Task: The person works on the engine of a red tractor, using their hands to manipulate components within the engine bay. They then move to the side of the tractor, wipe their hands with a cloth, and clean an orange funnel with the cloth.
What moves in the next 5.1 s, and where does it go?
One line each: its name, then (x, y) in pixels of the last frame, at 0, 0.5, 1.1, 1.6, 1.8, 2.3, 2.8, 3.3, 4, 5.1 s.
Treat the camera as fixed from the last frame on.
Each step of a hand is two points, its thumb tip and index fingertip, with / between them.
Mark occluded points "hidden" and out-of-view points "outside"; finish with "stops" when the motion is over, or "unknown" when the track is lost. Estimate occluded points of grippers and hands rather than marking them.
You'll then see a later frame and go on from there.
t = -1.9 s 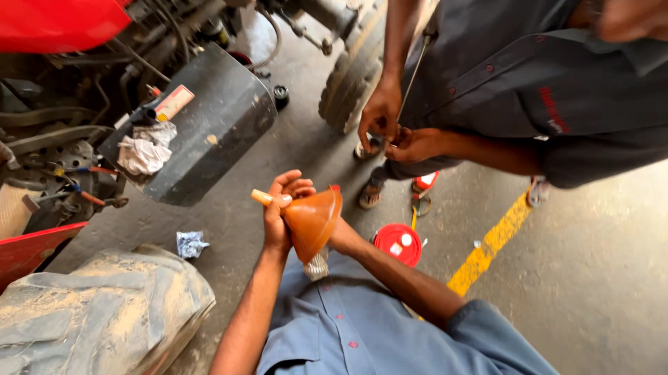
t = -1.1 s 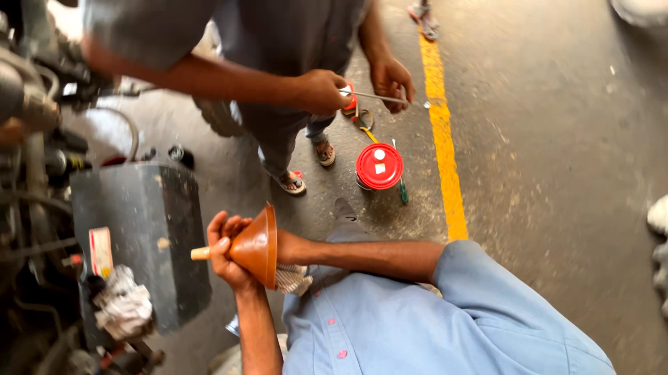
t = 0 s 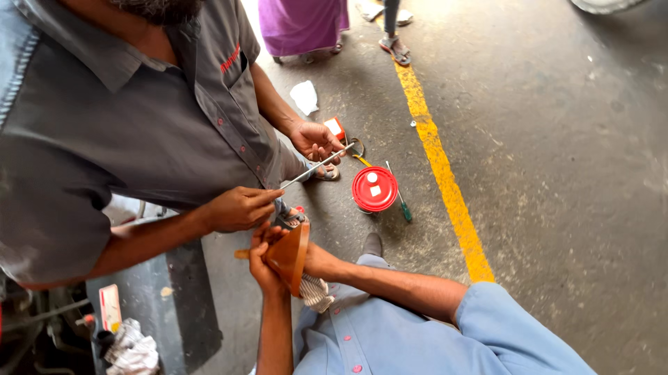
orange plastic funnel: (289, 256) (333, 230) (341, 229) (360, 221) (367, 223) (370, 216) (411, 200) (389, 187) (377, 192) (293, 113)
white striped cloth: (314, 293) (364, 261) (369, 260) (379, 258) (380, 260) (396, 253) (412, 247) (404, 219) (392, 179) (317, 80)
left hand: (263, 246)/(267, 223) (307, 221)/(309, 202) (317, 217)/(318, 198) (329, 212)/(327, 191) (337, 210)/(336, 187) (343, 201)/(347, 183) (385, 190)/(388, 168) (357, 179)/(365, 167) (349, 179)/(363, 171) (295, 86)/(295, 94)
right hand: (282, 261)/(277, 251) (333, 238)/(321, 229) (343, 246)/(330, 238) (356, 197)/(333, 211) (365, 194)/(337, 211) (363, 239)/(351, 227) (382, 193)/(365, 188) (371, 217)/(360, 191) (369, 211)/(355, 191) (302, 106)/(300, 78)

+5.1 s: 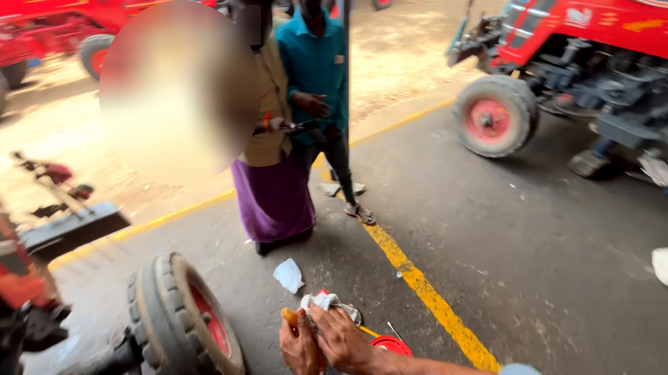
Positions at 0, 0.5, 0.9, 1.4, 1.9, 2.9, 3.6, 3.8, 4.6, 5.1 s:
orange plastic funnel: (305, 335) (304, 292) (310, 273) (280, 248) (183, 234) (205, 229) (209, 224) (205, 222) (219, 233) (215, 231)
white striped cloth: (327, 305) (324, 300) (328, 270) (300, 234) (273, 253) (204, 241) (230, 225) (230, 226) (234, 249) (254, 235)
left hand: (302, 309)/(301, 312) (309, 266)/(303, 267) (304, 249)/(306, 251) (257, 231)/(273, 238) (150, 229)/(171, 222) (175, 225)/(194, 221) (192, 208)/(202, 212) (191, 203)/(201, 206) (201, 217)/(217, 221) (199, 211)/(217, 211)
right hand: (317, 336)/(311, 309) (300, 283)/(297, 285) (290, 259)/(282, 266) (267, 276)/(259, 281) (253, 247)/(255, 248) (191, 228)/(190, 221) (208, 220)/(205, 216) (215, 214)/(206, 216) (214, 245)/(211, 236) (223, 234)/(216, 233)

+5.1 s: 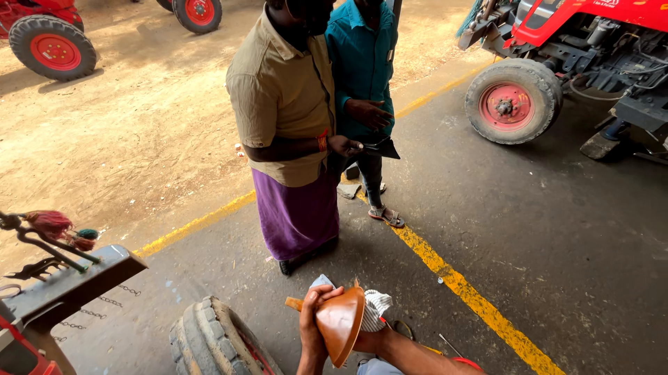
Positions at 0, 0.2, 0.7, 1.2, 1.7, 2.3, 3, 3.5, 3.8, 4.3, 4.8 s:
orange plastic funnel: (339, 320) (344, 312) (373, 258) (379, 241) (378, 231) (366, 231) (364, 226) (353, 217) (356, 226) (359, 223) (377, 223)
white striped cloth: (375, 309) (377, 317) (406, 251) (407, 250) (410, 225) (389, 240) (408, 226) (388, 247) (382, 244) (395, 217) (397, 234)
left hand: (313, 294)/(329, 288) (320, 288)/(336, 284) (350, 238)/(357, 236) (365, 220)/(376, 223) (362, 203)/(372, 205) (353, 206)/(363, 210) (349, 202)/(353, 202) (333, 199)/(339, 198) (336, 207)/(343, 207) (341, 206)/(346, 203) (361, 204)/(368, 200)
right hand: (335, 314)/(320, 310) (342, 302)/(328, 295) (367, 253)/(355, 247) (385, 241)/(373, 235) (363, 243)/(356, 232) (365, 229)/(356, 226) (393, 215)/(382, 217) (369, 241)/(362, 240) (370, 243)/(361, 242) (384, 218)/(377, 213) (381, 226)/(369, 225)

